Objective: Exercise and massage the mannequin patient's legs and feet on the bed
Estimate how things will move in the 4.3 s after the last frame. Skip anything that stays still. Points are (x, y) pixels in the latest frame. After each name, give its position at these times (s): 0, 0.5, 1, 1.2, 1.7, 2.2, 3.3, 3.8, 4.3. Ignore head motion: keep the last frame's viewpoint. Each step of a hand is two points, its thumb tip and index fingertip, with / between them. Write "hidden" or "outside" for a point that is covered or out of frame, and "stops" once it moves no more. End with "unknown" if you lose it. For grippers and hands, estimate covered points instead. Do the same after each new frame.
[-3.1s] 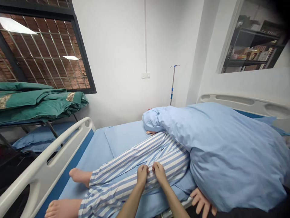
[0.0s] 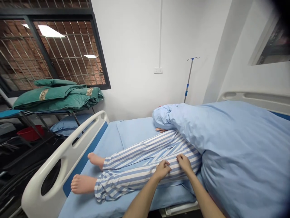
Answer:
left hand: (170, 168)/(170, 165) (116, 171)/(117, 173) (106, 163)/(106, 173) (111, 163)/(112, 173) (139, 158)/(140, 167) (158, 157)/(159, 165) (108, 172)/(108, 177) (96, 194)/(98, 191) (85, 217)/(87, 216)
right hand: (178, 154)/(178, 158) (174, 156)/(174, 160) (111, 169)/(110, 176) (119, 164)/(118, 171) (146, 161)/(146, 167) (168, 157)/(168, 162) (175, 162)/(175, 160) (113, 162)/(113, 156) (100, 168)/(102, 161)

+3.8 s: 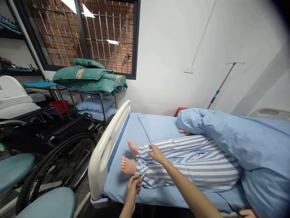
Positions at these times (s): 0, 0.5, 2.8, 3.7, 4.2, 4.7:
mannequin's right leg in striped pajamas: (170, 147) (170, 147) (223, 139) (173, 151) (241, 145) (204, 143)
left hand: (139, 179)/(138, 177) (128, 197)/(126, 196) (243, 129)/(216, 112) (145, 161)/(144, 160) outside/(275, 118) (201, 143)/(195, 133)
right hand: (150, 153)/(149, 147) (135, 155)/(135, 149) (202, 123)/(197, 115) (146, 162)/(145, 150) unknown

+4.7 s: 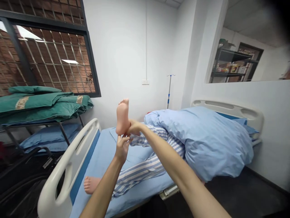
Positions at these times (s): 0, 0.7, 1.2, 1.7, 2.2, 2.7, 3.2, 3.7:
mannequin's right leg in striped pajamas: (144, 137) (139, 151) (151, 137) (141, 136) (139, 147) stops
mannequin's left leg in striped pajamas: (140, 173) (140, 173) (140, 173) (140, 173) (140, 173) (140, 173) (142, 160) (156, 129)
left hand: (129, 137)/(127, 132) (109, 176)/(109, 174) (138, 139)/(135, 125) (125, 134)/(123, 123) (98, 178)/(100, 180) (89, 176)/(92, 182) (104, 171)/(98, 167) (142, 120)/(130, 103)
right hand: (127, 134)/(124, 130) (114, 174)/(112, 164) (136, 131)/(135, 127) (126, 130)/(124, 125) (109, 164)/(110, 156) (107, 172)/(105, 166) (102, 179)/(106, 165) (141, 114)/(139, 108)

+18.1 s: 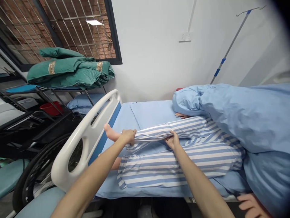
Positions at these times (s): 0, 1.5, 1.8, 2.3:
mannequin's right leg in striped pajamas: (161, 132) (183, 113) (171, 116) (163, 132)
left hand: (132, 144)/(136, 136) (163, 135)/(160, 126) (144, 136)/(145, 126) (137, 149)/(138, 137)
right hand: (171, 132)/(170, 131) (210, 103)/(205, 101) (193, 115)/(190, 113) (177, 131)/(176, 130)

